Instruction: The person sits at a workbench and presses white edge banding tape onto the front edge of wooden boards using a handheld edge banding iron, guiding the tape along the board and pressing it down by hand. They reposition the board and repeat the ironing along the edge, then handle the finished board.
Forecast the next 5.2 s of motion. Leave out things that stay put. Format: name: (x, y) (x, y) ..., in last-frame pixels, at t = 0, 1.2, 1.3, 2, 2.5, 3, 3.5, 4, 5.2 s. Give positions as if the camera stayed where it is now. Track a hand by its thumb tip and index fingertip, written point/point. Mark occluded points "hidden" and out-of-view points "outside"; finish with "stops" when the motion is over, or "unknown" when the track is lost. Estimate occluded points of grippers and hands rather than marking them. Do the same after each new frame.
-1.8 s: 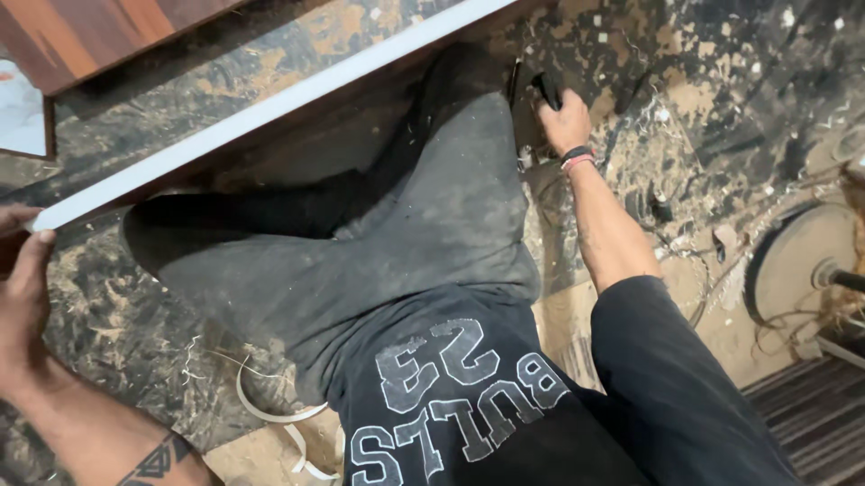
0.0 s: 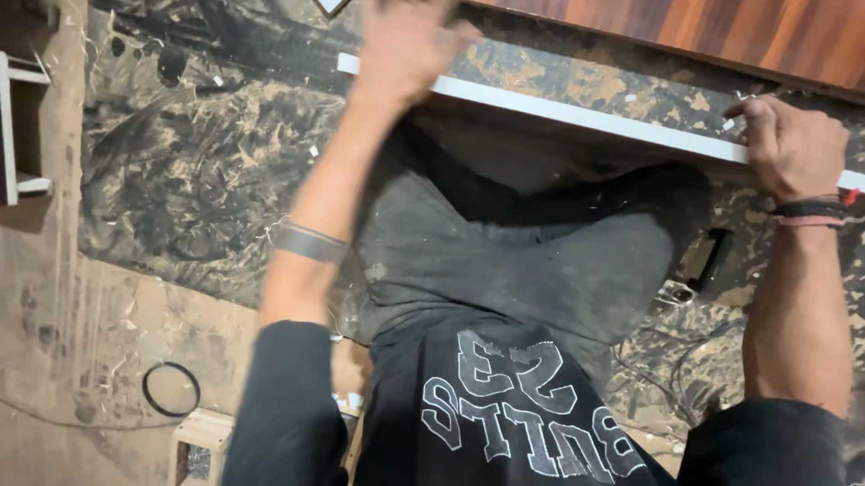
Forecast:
wooden board with white edge banding: (608, 126) (634, 139) (638, 140) (639, 138) (631, 140) (624, 138) (642, 141) (661, 153) (668, 155)
right hand: (758, 106)/(734, 124) (730, 111)/(711, 125) (729, 114)/(710, 124) (450, 41)/(476, 53) (702, 76)/(695, 108) (715, 79)/(700, 109) (395, 110)/(411, 18) (548, 155)/(592, 70) (614, 158)/(640, 98)

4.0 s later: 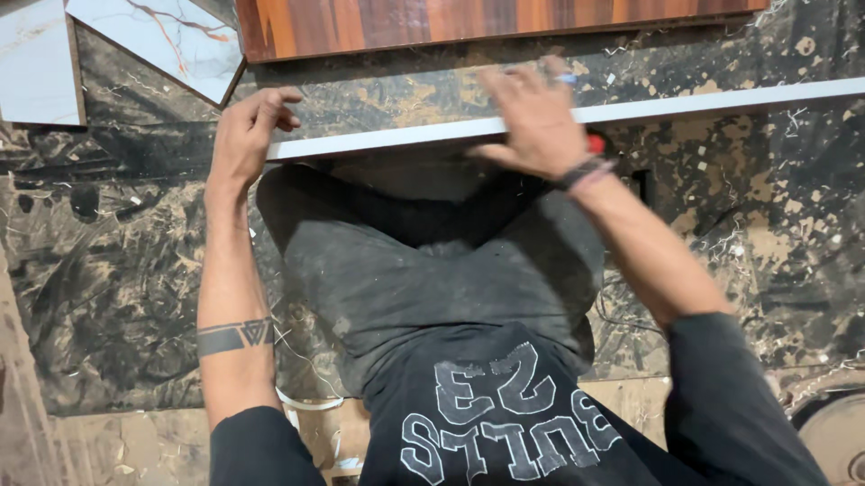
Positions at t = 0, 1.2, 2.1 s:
wooden board with white edge banding: (561, 121) (568, 121) (678, 104)
left hand: (271, 91)/(293, 98) (366, 156)/(362, 92) (605, 139)/(621, 73)
right hand: (466, 158)/(471, 71) (525, 140)/(524, 81) (616, 128)/(633, 101)

